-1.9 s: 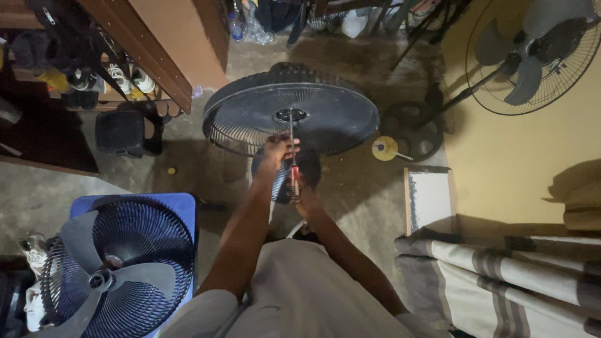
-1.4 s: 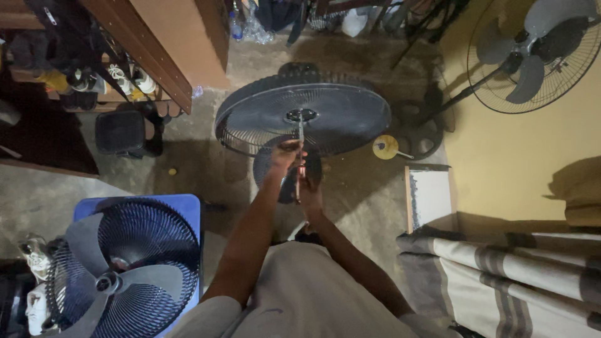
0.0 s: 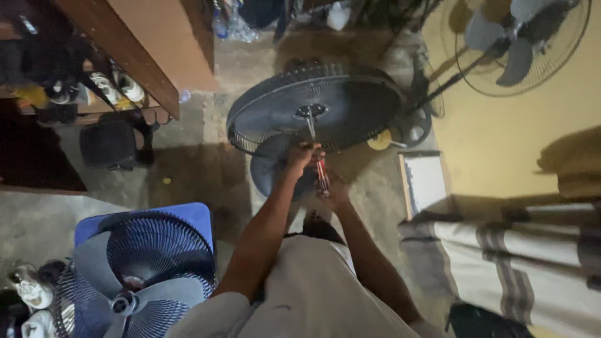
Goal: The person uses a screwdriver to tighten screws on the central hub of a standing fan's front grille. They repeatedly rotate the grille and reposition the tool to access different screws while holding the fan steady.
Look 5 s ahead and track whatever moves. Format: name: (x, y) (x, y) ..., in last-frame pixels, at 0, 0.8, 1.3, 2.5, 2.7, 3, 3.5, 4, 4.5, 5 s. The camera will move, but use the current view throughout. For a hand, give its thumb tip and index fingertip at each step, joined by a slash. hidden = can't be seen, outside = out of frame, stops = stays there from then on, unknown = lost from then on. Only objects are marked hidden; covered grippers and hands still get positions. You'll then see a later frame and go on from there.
left hand: (318, 141)/(323, 143) (318, 153)/(323, 155) (315, 156)/(322, 152) (317, 148)/(321, 150) (313, 155)/(314, 154) (317, 153)/(319, 151) (317, 151)/(322, 145) (313, 152)/(318, 148) (313, 154)/(320, 150) (317, 150)/(320, 150)
right hand: (325, 166)/(314, 173) (326, 170)/(316, 170) (326, 168)/(317, 167) (324, 172)/(315, 172) (323, 177)/(325, 166) (324, 171)/(315, 177) (327, 168)/(317, 173) (327, 166)/(319, 173) (326, 168)/(315, 171) (326, 162)/(313, 164)

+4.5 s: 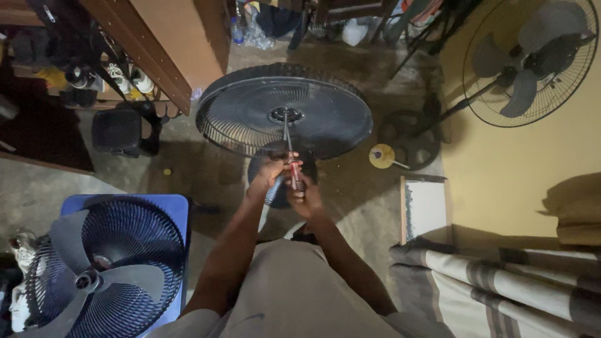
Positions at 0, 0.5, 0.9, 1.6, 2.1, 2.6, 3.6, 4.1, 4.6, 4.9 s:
red-handled screwdriver: (292, 160) (292, 161) (294, 159) (295, 164) (298, 170) (299, 177) (297, 175) (301, 175) (298, 172) (298, 169)
black standing fan with round grille: (285, 115) (285, 117) (282, 114) (284, 118) (291, 124) (293, 131) (293, 126) (304, 125) stops
left hand: (288, 155)/(296, 152) (295, 152)/(298, 153) (288, 154)/(298, 153) (294, 149)/(292, 148) (278, 148)/(282, 147) (288, 136)/(294, 140) (290, 132)/(295, 133) (297, 130)/(302, 133) (301, 126)/(305, 130) (299, 125)/(304, 130)
right hand: (299, 171)/(288, 172) (300, 164)/(288, 166) (297, 174)/(293, 169) (297, 175)/(301, 173) (292, 175)/(293, 179) (297, 189)/(299, 185) (295, 184)/(297, 185) (297, 187)/(301, 184) (295, 182)/(294, 184) (298, 180)/(296, 185)

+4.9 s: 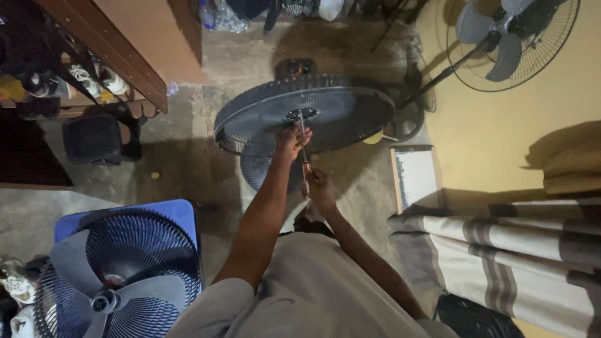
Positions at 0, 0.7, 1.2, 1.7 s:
red-handled screwdriver: (305, 161) (292, 157) stops
black standing fan with round grille: (302, 114) (291, 106) stops
left hand: (301, 117)/(306, 121) (284, 152)/(293, 154) (302, 152)/(304, 158) (303, 156)/(298, 154)
right hand: (307, 173)/(305, 178) (292, 166)/(288, 165) (302, 168)/(292, 173) (292, 178)/(290, 177)

